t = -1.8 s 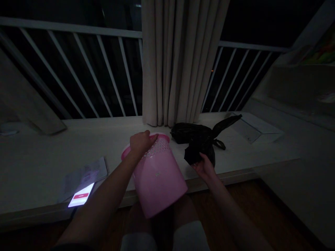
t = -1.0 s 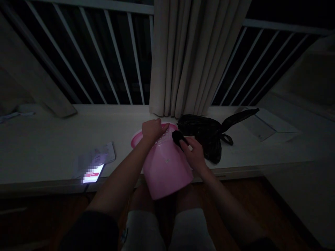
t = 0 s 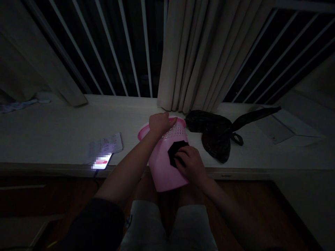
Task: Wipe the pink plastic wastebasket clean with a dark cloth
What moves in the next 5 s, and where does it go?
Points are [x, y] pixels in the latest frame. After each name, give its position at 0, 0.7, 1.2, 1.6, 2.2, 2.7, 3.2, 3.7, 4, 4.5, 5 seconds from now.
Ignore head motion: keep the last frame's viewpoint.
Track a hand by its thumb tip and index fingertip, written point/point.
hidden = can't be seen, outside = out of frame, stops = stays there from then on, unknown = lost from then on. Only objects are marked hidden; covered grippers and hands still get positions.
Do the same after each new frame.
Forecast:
dark cloth: [177, 152] [177, 147] [175, 146] [173, 147] [173, 147] [172, 147] [173, 148] [177, 148] [177, 149] [178, 150] [180, 149]
left hand: [177, 118]/[166, 118] [179, 117]/[167, 118] [176, 115]/[167, 119] [173, 114]/[165, 121] [176, 122]/[167, 128] [176, 122]/[169, 131] [176, 123]/[171, 130] [178, 125]/[173, 130] [178, 126]/[173, 130] [179, 126]/[174, 133] [179, 125]/[171, 128]
right hand: [176, 158]/[173, 155] [175, 152]/[172, 143] [173, 152]/[169, 143] [171, 153]/[168, 144] unknown

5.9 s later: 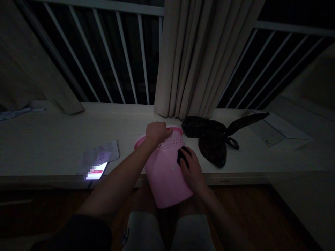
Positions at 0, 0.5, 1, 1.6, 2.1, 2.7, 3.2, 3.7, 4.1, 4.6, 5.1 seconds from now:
pink plastic wastebasket: [166, 169] [166, 164] [167, 163] stops
dark cloth: [183, 156] [174, 151] [176, 150] [176, 152] [180, 151] [178, 151] [179, 151] [176, 151] [178, 151] [179, 151] [177, 152]
right hand: [181, 160]/[180, 149] [172, 156]/[169, 145] [174, 152]/[173, 145] [172, 154]/[172, 147] [177, 152]/[179, 145] [175, 154]/[173, 149] [177, 154]/[174, 146] [174, 153]/[171, 146] [171, 151]/[173, 145] [174, 150]/[174, 145] [171, 153]/[172, 146]

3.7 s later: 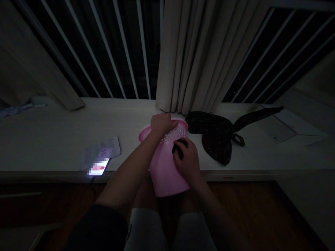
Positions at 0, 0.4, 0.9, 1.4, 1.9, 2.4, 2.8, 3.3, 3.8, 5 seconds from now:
left hand: [177, 120]/[168, 119] [177, 121]/[168, 119] [176, 121]/[168, 120] [176, 121]/[167, 120] [176, 121]/[167, 120] [176, 121]/[168, 120] [169, 119]/[161, 125] [159, 117]/[153, 129] [145, 123]/[146, 133] [144, 128]/[147, 132]

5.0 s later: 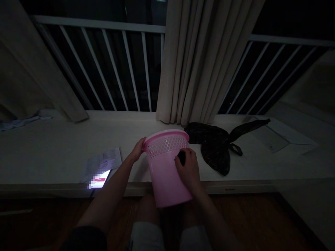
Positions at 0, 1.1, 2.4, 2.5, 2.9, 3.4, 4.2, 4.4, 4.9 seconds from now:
pink plastic wastebasket: [169, 169] [171, 169] [171, 172] [171, 172] [172, 168] [177, 163] [171, 164] stops
dark cloth: [182, 158] [186, 157] hidden hidden hidden [200, 144] [181, 158] [182, 155] [178, 154]
left hand: [146, 139]/[148, 142] [148, 149]/[150, 150] stops
right hand: [178, 158]/[180, 151] [182, 157]/[184, 151] [189, 141]/[188, 141] [190, 142]/[188, 141] [190, 142]/[189, 141] [202, 138]/[198, 137] [185, 155]/[180, 145] [184, 154]/[182, 145] [179, 153]/[183, 145]

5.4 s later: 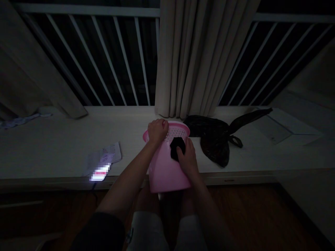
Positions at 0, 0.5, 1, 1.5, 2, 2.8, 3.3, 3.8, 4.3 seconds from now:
dark cloth: [177, 149] [176, 148] [177, 147] [179, 147] [179, 145] [181, 143] [169, 155] [170, 155] [179, 152]
left hand: [165, 121]/[165, 123] [164, 121]/[164, 124] [164, 121]/[165, 124] [164, 121]/[164, 124] [165, 121]/[165, 124] [169, 121]/[168, 124] [170, 122]/[169, 125] [167, 133]/[169, 130] [182, 160]/[178, 144]
right hand: [178, 147]/[184, 137] [177, 147]/[182, 139] [177, 146]/[182, 138] [178, 146]/[183, 138] [178, 143]/[186, 139] [181, 142]/[191, 132] [177, 150]/[173, 149] [176, 150]/[176, 142] [183, 122]/[181, 120]

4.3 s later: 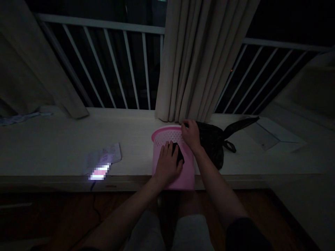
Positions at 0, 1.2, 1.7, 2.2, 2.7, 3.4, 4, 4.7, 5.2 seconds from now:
pink plastic wastebasket: [173, 158] [175, 160] [176, 160] [177, 160] [176, 160] [175, 160] [172, 161] [171, 165] [171, 167]
dark cloth: [177, 153] [190, 165] [191, 166] [182, 162] [190, 179] [180, 187] [180, 152] [172, 155] [173, 161]
left hand: [180, 161]/[178, 146] [196, 173]/[196, 162] [193, 170]/[193, 156] [186, 168]/[182, 151] [197, 188]/[195, 169] [185, 203]/[186, 178] [180, 159]/[184, 145] [177, 123]/[174, 123] [177, 126]/[170, 130]
right hand: [182, 126]/[181, 124] [176, 124]/[177, 128] [178, 124]/[181, 128] [181, 125]/[183, 129] [181, 124]/[182, 129] [178, 124]/[181, 127] [173, 124]/[174, 124] [170, 159]/[171, 151] [174, 169]/[174, 154]

